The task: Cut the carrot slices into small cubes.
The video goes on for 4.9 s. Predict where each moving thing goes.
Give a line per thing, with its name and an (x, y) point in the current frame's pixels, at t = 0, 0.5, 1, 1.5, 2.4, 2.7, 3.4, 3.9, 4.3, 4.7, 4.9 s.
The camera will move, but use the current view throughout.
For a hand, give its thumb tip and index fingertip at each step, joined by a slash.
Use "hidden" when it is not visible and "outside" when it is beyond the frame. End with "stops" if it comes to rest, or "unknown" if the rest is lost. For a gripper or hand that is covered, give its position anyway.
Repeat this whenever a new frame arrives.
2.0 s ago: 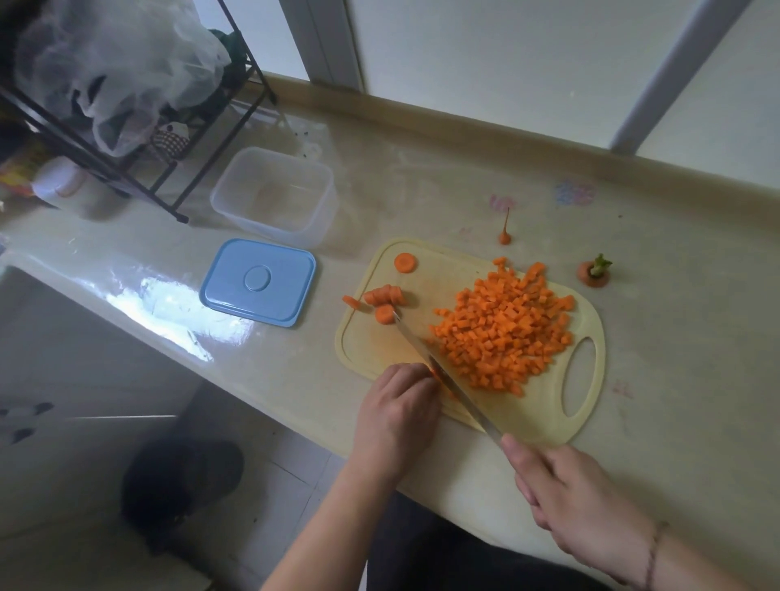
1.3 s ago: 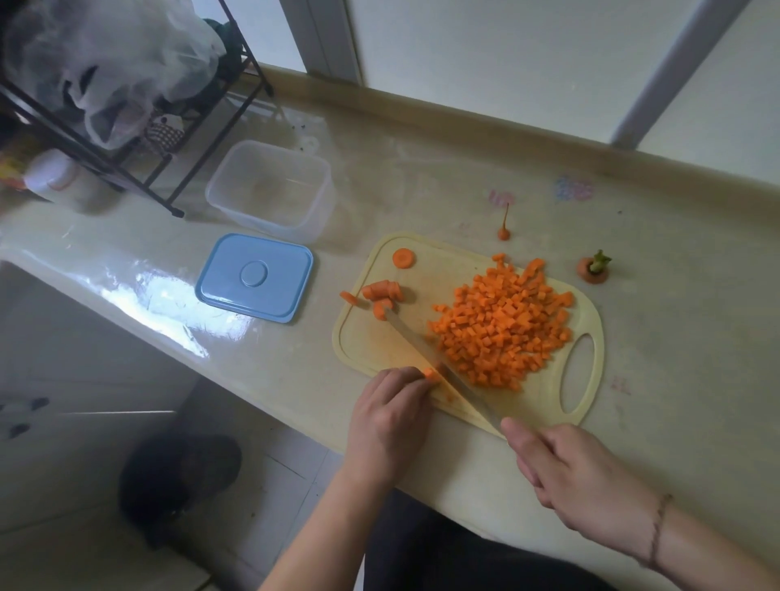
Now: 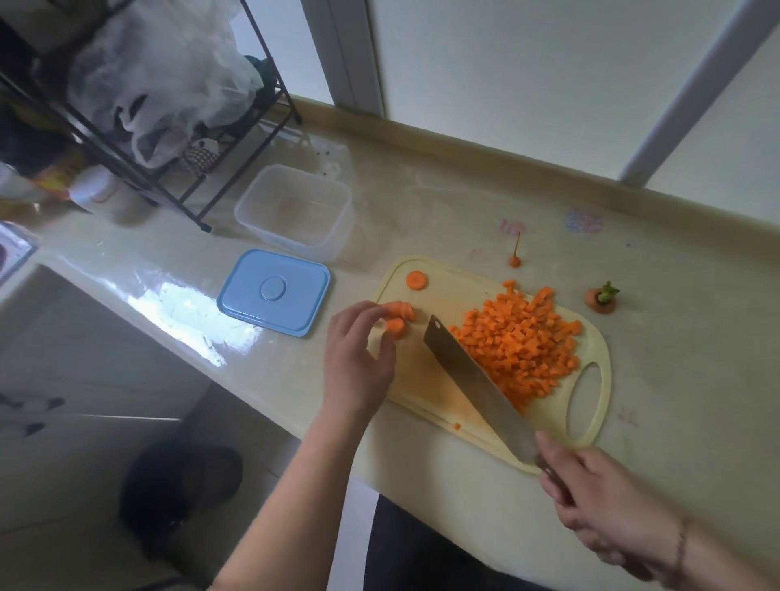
steel cleaver: (494, 405) (506, 388) (480, 405) (484, 415) (504, 429) (485, 406) (493, 413) (519, 419) (520, 411) (492, 414) (491, 418)
round carrot slice: hidden hidden hidden (395, 362) hidden hidden (455, 393) stops
left hand: (388, 331)/(390, 312) (413, 309)/(410, 298) (415, 380)/(414, 372) (394, 374)/(387, 362) (460, 399)/(460, 398) (455, 402)/(459, 399) (439, 402)/(445, 400) (445, 394)/(465, 382) (443, 397)/(444, 388) (453, 397)/(448, 395) (452, 401)/(453, 397)
right hand: (531, 432)/(558, 492) (551, 425)/(570, 493) (518, 444)/(549, 507) (525, 457)/(557, 517) (549, 474)/(593, 546) (527, 454)/(561, 514) (539, 455)/(579, 532) (572, 481)/(600, 542) (573, 476)/(595, 534) (538, 463)/(575, 525) (538, 464)/(580, 531)

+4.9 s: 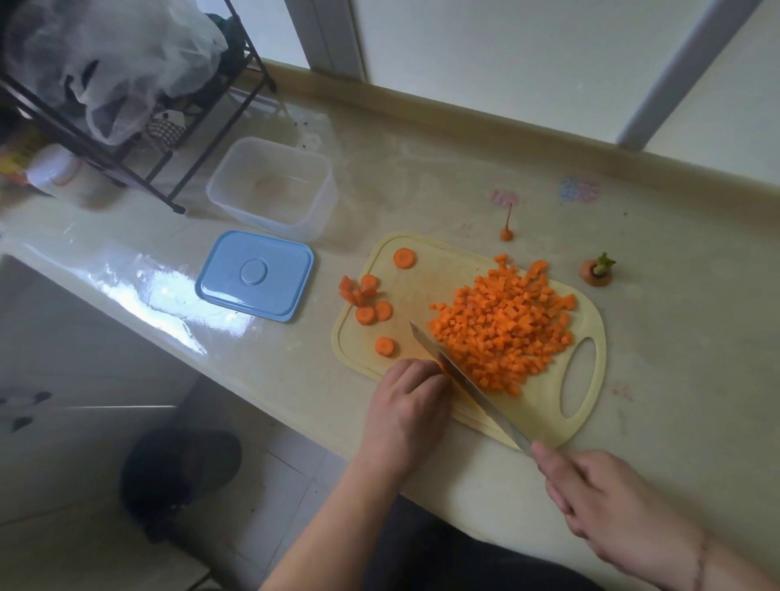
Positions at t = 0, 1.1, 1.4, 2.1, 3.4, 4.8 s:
steel cleaver: (483, 400) (465, 392) (450, 388) (481, 378) (483, 369) (469, 398)
wide round carrot slice: (405, 257) (405, 257) (405, 257) (405, 257) hidden (431, 369)
left hand: (444, 382)/(445, 378) (431, 386)/(435, 390) (429, 394)/(437, 398) (450, 368)/(431, 376) (397, 281)/(409, 268) (438, 379)/(439, 370)
right hand: (532, 446)/(575, 511) (509, 433)/(547, 494) (493, 429)/(528, 485) (513, 433)/(554, 460) (509, 434)/(527, 508) (514, 446)/(562, 502)

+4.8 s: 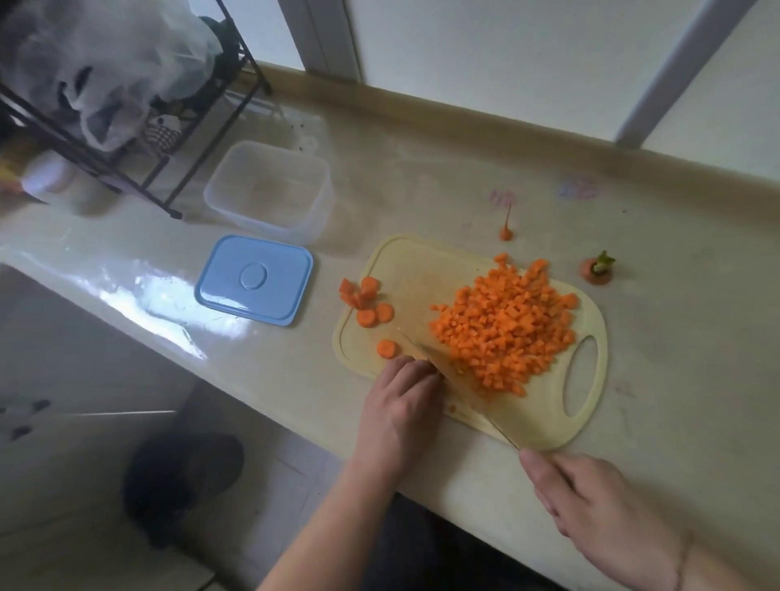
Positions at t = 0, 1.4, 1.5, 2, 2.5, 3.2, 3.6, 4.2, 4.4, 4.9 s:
steel cleaver: (473, 400) (454, 399) (445, 389) (517, 397) (481, 393) (461, 380) (452, 374) (452, 381) (438, 365) (451, 386)
left hand: (441, 380)/(441, 371) (422, 384)/(428, 381) (424, 381)/(428, 382) (429, 379)/(437, 369) (430, 371)/(431, 366) (434, 368)/(432, 363) (433, 375)/(437, 368) (429, 372)/(430, 370) (429, 372)/(428, 371) (423, 378)/(425, 373)
right hand: (519, 447)/(568, 501) (501, 453)/(541, 501) (492, 446)/(536, 493) (567, 448)/(610, 526) (527, 443)/(564, 510) (507, 430)/(543, 494) (499, 421)/(531, 484) (494, 436)/(535, 494) (485, 415)/(520, 475) (496, 441)/(537, 498)

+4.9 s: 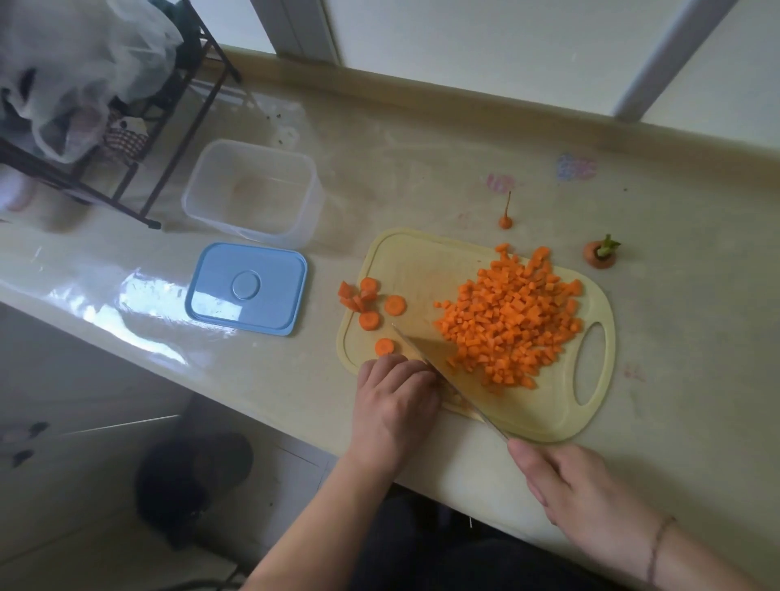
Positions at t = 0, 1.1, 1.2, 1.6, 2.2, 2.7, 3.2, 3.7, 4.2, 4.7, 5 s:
steel cleaver: (464, 390) (486, 369) (486, 378) (479, 407) (485, 374) (470, 385) (459, 375) (455, 383) (451, 378) (466, 408) (465, 404)
round carrot slice: (385, 347) hidden hidden (385, 347) (432, 359) hidden hidden hidden (424, 362) (448, 366) hidden
left hand: (433, 378)/(433, 373) (416, 351)/(409, 328) (407, 347)/(408, 329) (383, 359)/(380, 337) (438, 370)/(428, 349) (432, 370)/(432, 363) (434, 371)/(437, 363) (429, 371)/(432, 364) (419, 369)/(424, 370) (389, 325)/(389, 314) (445, 349)/(424, 353)
right hand: (518, 450)/(557, 493) (530, 408)/(563, 474) (533, 424)/(566, 488) (532, 447)/(564, 514) (527, 403)/(551, 473) (510, 434)/(553, 486) (514, 425)/(548, 468) (505, 425)/(558, 475) (502, 422)/(551, 474) (545, 464)/(569, 459) (537, 483)/(531, 442)

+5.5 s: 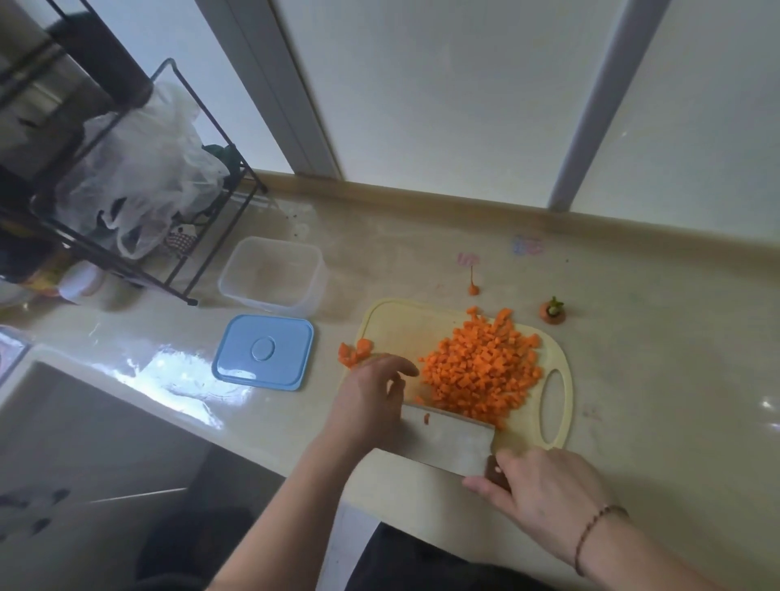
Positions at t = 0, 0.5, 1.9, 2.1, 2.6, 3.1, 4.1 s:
steel cleaver: (439, 440) (511, 470) (539, 424) (541, 418) (511, 410) (507, 397) (475, 401)
round carrot slice: hidden hidden (424, 400) (411, 411) hidden hidden (428, 418)
left hand: (396, 379)/(415, 372) (420, 396)/(433, 389) (415, 400)/(423, 395) (409, 405)/(420, 402) (412, 416)/(428, 402) (425, 411)/(433, 394) (432, 419)/(429, 413)
right hand: (480, 491)/(502, 472) (611, 558)/(613, 514) (602, 478)/(633, 487) (607, 477)/(633, 485) (570, 469)/(601, 491) (564, 454)/(589, 484) (514, 448)/(540, 499)

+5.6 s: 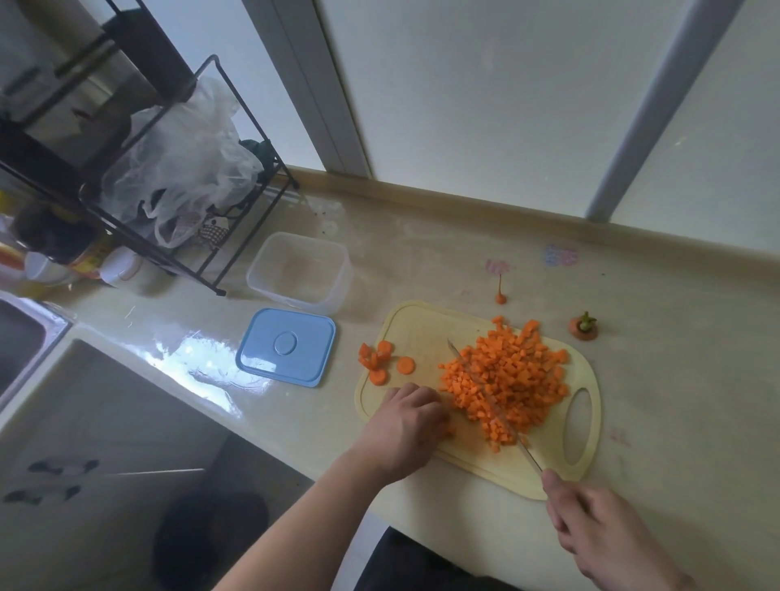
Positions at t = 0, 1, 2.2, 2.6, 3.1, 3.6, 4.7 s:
steel cleaver: (505, 420) (470, 426) (475, 425) (474, 439) (481, 436) (481, 449) (497, 413)
left hand: (446, 420)/(448, 416) (434, 411)/(431, 399) (450, 428)/(449, 423) (451, 425)/(452, 423) (447, 431)/(446, 426) (449, 428)/(450, 426) (416, 419)/(419, 409)
right hand: (543, 475)/(566, 528) (503, 462)/(530, 520) (510, 454)/(550, 525) (516, 469)/(551, 536) (521, 471)/(556, 533) (523, 483)/(559, 544) (540, 463)/(583, 503)

